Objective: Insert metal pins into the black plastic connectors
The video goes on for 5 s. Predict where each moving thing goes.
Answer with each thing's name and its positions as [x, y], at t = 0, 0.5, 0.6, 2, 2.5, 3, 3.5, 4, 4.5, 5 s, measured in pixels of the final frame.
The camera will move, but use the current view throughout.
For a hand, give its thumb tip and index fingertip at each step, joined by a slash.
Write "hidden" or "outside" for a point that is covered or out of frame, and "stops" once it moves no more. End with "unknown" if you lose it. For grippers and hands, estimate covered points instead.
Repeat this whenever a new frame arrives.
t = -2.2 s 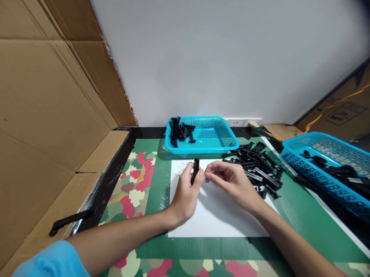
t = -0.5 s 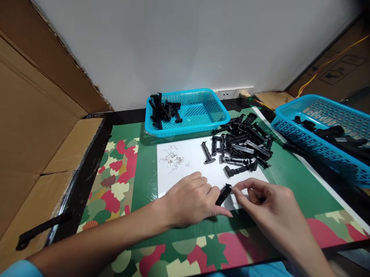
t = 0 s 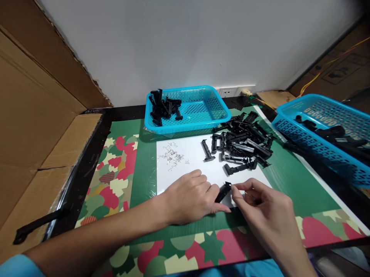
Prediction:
black plastic connector: [223, 192] [222, 192] [223, 193] [224, 192] [228, 194] [255, 146] hidden hidden hidden hidden
black plastic connector: hidden hidden hidden hidden hidden hidden [182, 117] [210, 136] [211, 169] [210, 172]
left hand: [233, 215]/[208, 196] [231, 212]/[209, 196] [231, 212]/[209, 196] [232, 217]/[210, 195] [230, 207]/[212, 194] [215, 195]/[233, 185] [210, 197]/[214, 195] [203, 175]/[205, 179] [224, 201]/[227, 180] [208, 176]/[215, 167]
right hand: [232, 188]/[238, 198] [233, 190]/[235, 199] [238, 191]/[235, 192] [237, 178]/[238, 183] [253, 184]/[242, 180] [253, 148]/[254, 148] [184, 119]/[184, 114] [213, 134]/[220, 136] [220, 175]/[216, 166] [230, 163]/[218, 156]

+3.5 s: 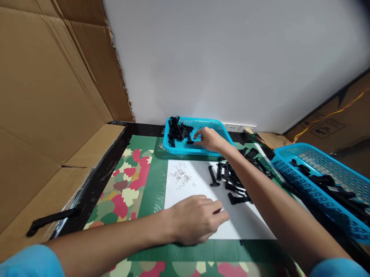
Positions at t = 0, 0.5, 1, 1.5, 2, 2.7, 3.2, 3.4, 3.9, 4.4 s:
black plastic connector: [193, 142] [219, 164] [218, 194] [218, 196] [237, 230] [215, 174] [205, 167] [205, 167] [229, 209] [233, 221]
small metal pin: hidden hidden hidden hidden hidden [225, 163] [212, 178] [211, 178] [234, 182] [237, 217]
left hand: [214, 224]/[217, 222] [211, 198]/[212, 203] [228, 228]/[232, 206] [215, 199]/[222, 193] [225, 256]/[229, 250] [213, 190]/[219, 191] [212, 179]/[212, 184] [212, 179]/[212, 185] [227, 211]/[233, 220] [231, 236]/[236, 241]
right hand: [195, 144]/[195, 140] [221, 163]/[227, 165] [226, 201]/[222, 192] [235, 191]/[224, 183] [198, 180]/[197, 182] [228, 165]/[227, 170] [213, 174]/[214, 180] [213, 178]/[214, 181] [238, 186]/[238, 190] [239, 218]/[239, 225]

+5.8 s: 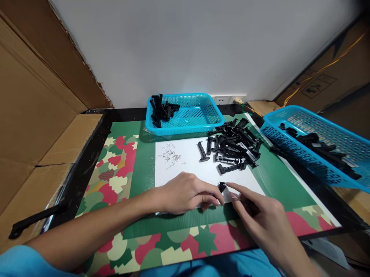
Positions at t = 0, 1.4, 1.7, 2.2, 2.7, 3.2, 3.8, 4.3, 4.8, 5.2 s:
black plastic connector: [221, 188] [221, 187] [222, 187] [223, 188] [220, 174] hidden hidden hidden hidden hidden
black plastic connector: hidden hidden hidden hidden hidden hidden [170, 111] [222, 143] [207, 172] [221, 200]
left hand: [218, 201]/[225, 206] [212, 197]/[221, 208] [210, 197]/[220, 208] [215, 199]/[219, 206] [214, 191]/[225, 174] [208, 203]/[214, 198] [209, 204]/[214, 197] [196, 157]/[191, 149] [208, 176]/[207, 185] [219, 207]/[209, 202]
right hand: [233, 196]/[225, 187] [231, 175]/[232, 180] [229, 178]/[231, 184] [246, 175]/[236, 178] [234, 167]/[227, 164] [205, 130]/[201, 127] [170, 114]/[172, 108] [223, 146]/[217, 148] [230, 166]/[222, 170] [189, 158]/[186, 158]

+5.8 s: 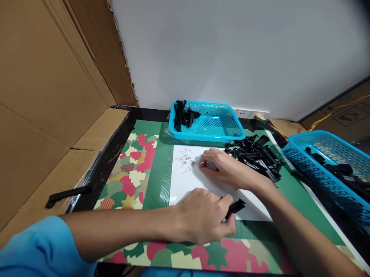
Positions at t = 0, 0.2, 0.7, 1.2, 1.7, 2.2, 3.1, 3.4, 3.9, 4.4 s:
black plastic connector: [235, 208] [235, 208] [233, 204] [227, 189] [229, 197] [229, 198] [233, 208] stops
small metal pin: hidden hidden hidden [236, 192] [239, 201] [239, 203] [240, 201] [240, 201] [240, 201] hidden
left hand: [231, 217]/[223, 210] [232, 218]/[225, 209] [232, 214]/[233, 197] [235, 194]/[237, 197] [239, 202]/[238, 208] [237, 204]/[238, 211] [249, 233]/[233, 213] stops
right hand: [204, 166]/[202, 171] [203, 165]/[200, 167] [206, 167]/[206, 170] [238, 192]/[240, 195] [238, 201]/[239, 205] [240, 205]/[238, 209] [243, 203]/[244, 211] [241, 202]/[242, 210] [241, 204]/[246, 214] [262, 207]/[249, 199]

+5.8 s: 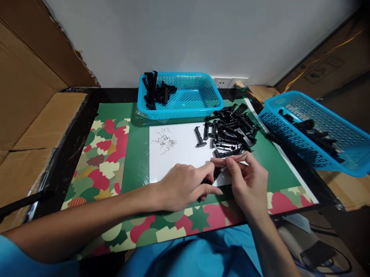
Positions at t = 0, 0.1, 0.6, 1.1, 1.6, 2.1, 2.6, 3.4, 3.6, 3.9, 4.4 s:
black plastic connector: [213, 175] [214, 173] [216, 175] [216, 175] [216, 173] [246, 130] hidden hidden hidden hidden hidden
black plastic connector: hidden hidden hidden hidden hidden hidden hidden [197, 113] [216, 166] [212, 169] [216, 178]
left hand: [222, 191]/[210, 185] [222, 187]/[210, 183] [219, 183]/[209, 180] [218, 187]/[209, 181] [219, 179]/[212, 174] [208, 161]/[210, 156] [211, 183]/[215, 185] [180, 136]/[191, 144] [210, 158]/[211, 153] [210, 173]/[216, 165] [214, 187]/[228, 178]
right hand: [225, 157]/[229, 164] [231, 156]/[232, 162] [234, 158]/[235, 164] [229, 161]/[232, 168] [228, 174]/[223, 171] [244, 127]/[244, 129] [171, 93]/[176, 101] [199, 123]/[215, 123] [225, 165]/[227, 171] [210, 155]/[211, 158] [177, 140]/[177, 143]

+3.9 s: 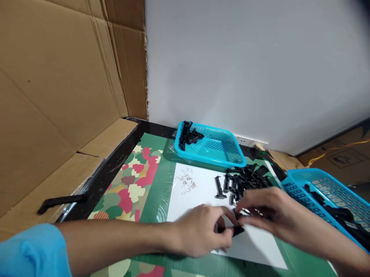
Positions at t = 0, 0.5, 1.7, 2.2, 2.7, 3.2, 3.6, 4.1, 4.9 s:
black plastic connector: [235, 230] [238, 244] [228, 223] [222, 188] [225, 194] [228, 194] [227, 198] [244, 221] [243, 245]
small metal pin: hidden hidden hidden [233, 193] [229, 211] [230, 210] [232, 212] [257, 218] [246, 242]
left hand: [232, 235]/[237, 227] [235, 255]/[251, 250] [235, 231]/[232, 243] [227, 199]/[224, 207] [233, 206]/[225, 210] [234, 208]/[227, 211] [235, 212]/[227, 217] [243, 235]/[241, 243] [237, 252]/[235, 254]
right hand: [234, 213]/[234, 216] [199, 183]/[199, 186] [213, 186]/[206, 187] [235, 193]/[234, 195] [233, 210]/[229, 213] [234, 212]/[230, 213] [237, 215]/[230, 214] [258, 219]/[257, 225] [249, 245]/[248, 253]

